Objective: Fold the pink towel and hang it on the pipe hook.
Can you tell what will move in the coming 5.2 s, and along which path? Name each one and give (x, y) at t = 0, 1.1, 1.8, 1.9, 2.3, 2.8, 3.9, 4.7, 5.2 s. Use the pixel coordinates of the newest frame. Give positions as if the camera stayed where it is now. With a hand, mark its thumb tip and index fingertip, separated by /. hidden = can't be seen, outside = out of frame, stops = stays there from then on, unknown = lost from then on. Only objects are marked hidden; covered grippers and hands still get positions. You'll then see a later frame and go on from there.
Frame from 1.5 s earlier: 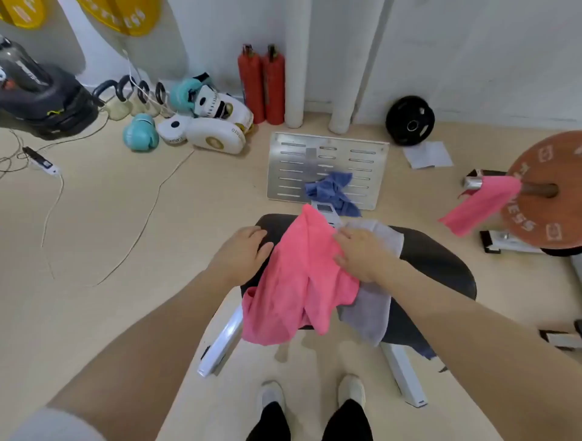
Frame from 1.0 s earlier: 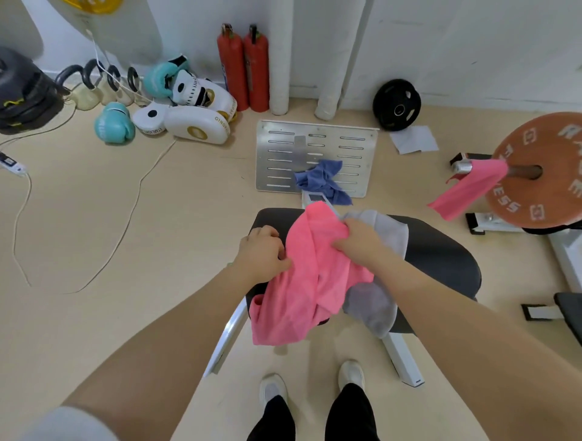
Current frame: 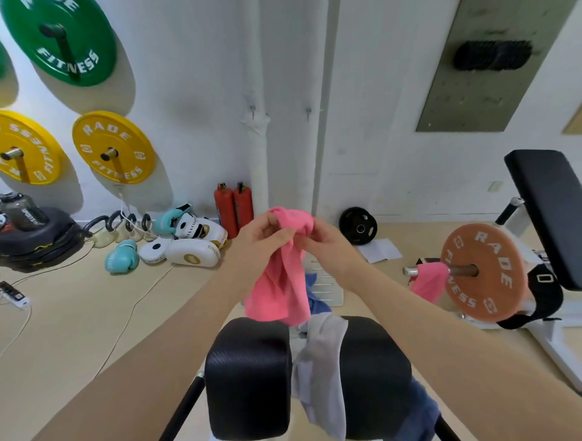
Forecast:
pink towel: (282, 271) (375, 263) (403, 283) (402, 283) (396, 303) (397, 294) (383, 294) (397, 294) (402, 307)
left hand: (294, 227)/(298, 228) (336, 250)/(321, 256) (347, 233)/(345, 244) (341, 227)/(346, 222) (375, 242)/(370, 221) (332, 224)/(342, 236) (343, 238)/(349, 235) (357, 235)/(369, 231) (368, 238)/(375, 240)
right hand: (293, 239)/(289, 228) (400, 208)/(398, 199) (392, 236)/(386, 227) (386, 245)/(377, 224) (390, 249)/(377, 206) (389, 272)/(376, 259) (392, 248)/(376, 241) (376, 232)/(377, 236) (372, 240)/(383, 244)

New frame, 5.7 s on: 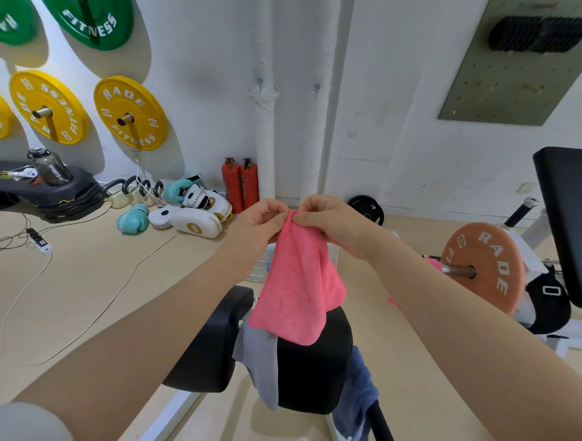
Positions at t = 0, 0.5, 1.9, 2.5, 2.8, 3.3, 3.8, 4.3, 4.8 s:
pink towel: (298, 282) (268, 275) (184, 279) (202, 228) (222, 215) (215, 240) (188, 326) (189, 325) (209, 321)
left hand: (288, 213)/(293, 214) (258, 208)/(259, 206) (130, 218)/(127, 218) (159, 167)/(156, 166) (172, 180)/(169, 181) (163, 236)/(160, 239) (121, 349)/(113, 351) (142, 310)/(143, 307) (174, 278)/(180, 292)
right hand: (290, 217)/(300, 220) (258, 217)/(263, 218) (264, 245)/(266, 245) (277, 221)/(276, 231) (291, 207)/(288, 201) (281, 243)/(274, 241) (264, 371)/(254, 373) (219, 313)/(220, 318) (203, 268)/(206, 278)

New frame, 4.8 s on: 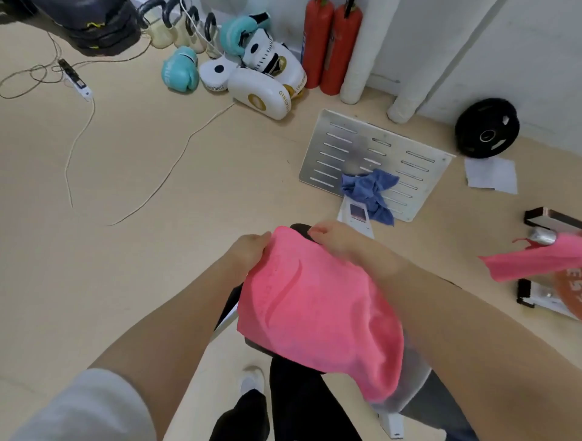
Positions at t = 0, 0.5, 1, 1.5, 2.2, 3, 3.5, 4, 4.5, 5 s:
pink towel: (318, 311) (319, 298) (316, 302) (322, 298) (322, 324) outside outside (265, 430) (326, 292) (347, 261)
left hand: (269, 231)/(272, 247) (284, 207)/(284, 213) (278, 220)/(280, 212) (304, 223)/(300, 232) (276, 240)/(284, 239) (308, 362)/(300, 370) (293, 372)/(288, 403) (292, 361)/(293, 382) (320, 182)/(317, 174) (315, 260)/(304, 253)
right hand: (314, 230)/(314, 243) (292, 217)/(296, 219) (281, 214)/(291, 228) (337, 247)/(350, 251) (379, 281)/(382, 298) (310, 398)/(306, 416) (298, 371)/(316, 373) (305, 358)/(340, 365) (404, 203)/(424, 174) (393, 288)/(394, 276)

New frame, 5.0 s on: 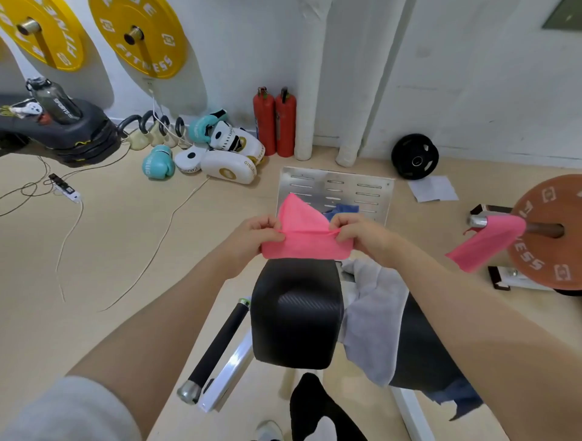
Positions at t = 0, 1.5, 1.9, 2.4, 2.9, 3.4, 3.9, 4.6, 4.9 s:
pink towel: (306, 233) (302, 297) (303, 298) (302, 296) (301, 293) (302, 299) (302, 302) (299, 303) (294, 303)
left hand: (286, 239)/(278, 235) (286, 250)/(282, 260) (277, 253)/(277, 260) (271, 236)/(281, 251) (272, 246)/(273, 254) (278, 243)/(284, 251) (278, 249)/(268, 242) (273, 280)/(264, 296) (255, 287)/(257, 294)
right hand: (338, 242)/(337, 235) (286, 242)/(282, 247) (286, 238)/(279, 238) (285, 234)/(277, 232) (292, 231)/(285, 230) (276, 238)/(280, 242) (308, 253)/(312, 245) (321, 287)/(326, 273) (324, 295)/(327, 290)

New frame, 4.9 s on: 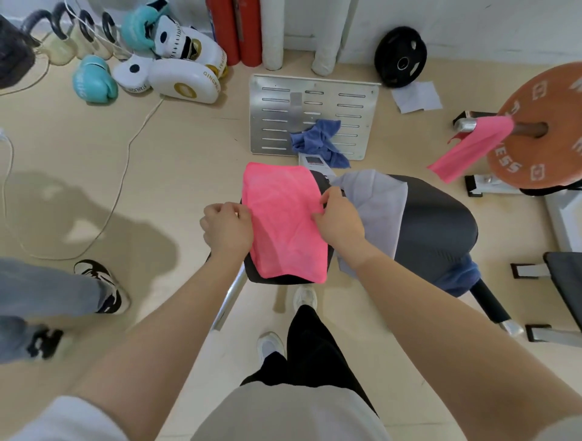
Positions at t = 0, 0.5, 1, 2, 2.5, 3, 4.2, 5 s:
pink towel: (286, 221) (283, 227) (283, 229) (299, 264) (292, 234) (300, 237) (338, 349) (120, 257)
left hand: (240, 207)/(243, 215) (242, 233)/(246, 251) (271, 245)/(268, 254) (257, 323)/(280, 292) (262, 220)/(245, 205) (306, 206)/(298, 178) (358, 336)/(389, 283) (89, 182)/(105, 185)
right hand: (319, 209)/(321, 203) (313, 229)/(318, 232) (307, 252)/(326, 238) (331, 291)/(329, 303) (333, 223)/(335, 241) (310, 209)/(308, 198) (359, 321)/(357, 301) (113, 189)/(94, 180)

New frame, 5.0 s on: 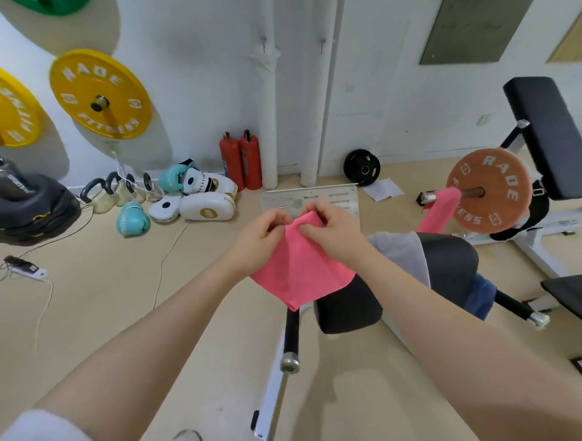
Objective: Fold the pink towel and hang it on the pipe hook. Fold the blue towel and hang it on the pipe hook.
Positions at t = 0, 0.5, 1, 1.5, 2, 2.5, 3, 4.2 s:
pink towel: (301, 264) (153, 199) (217, 89) (238, 61) (256, 49) (263, 57) (262, 58) hidden
left hand: (283, 226)/(295, 225) (174, 177)/(176, 174) (223, 83)/(227, 82) (246, 50)/(245, 54) (258, 45)/(258, 45) (262, 52)/(259, 55) (258, 57)/(259, 59) (287, 195)/(289, 196)
right hand: (299, 226)/(297, 219) (167, 173)/(168, 168) (221, 81)/(221, 76) (252, 60)/(246, 57) (264, 46)/(262, 42) (272, 55)/(270, 50) (273, 63)/(273, 68) (313, 212)/(311, 212)

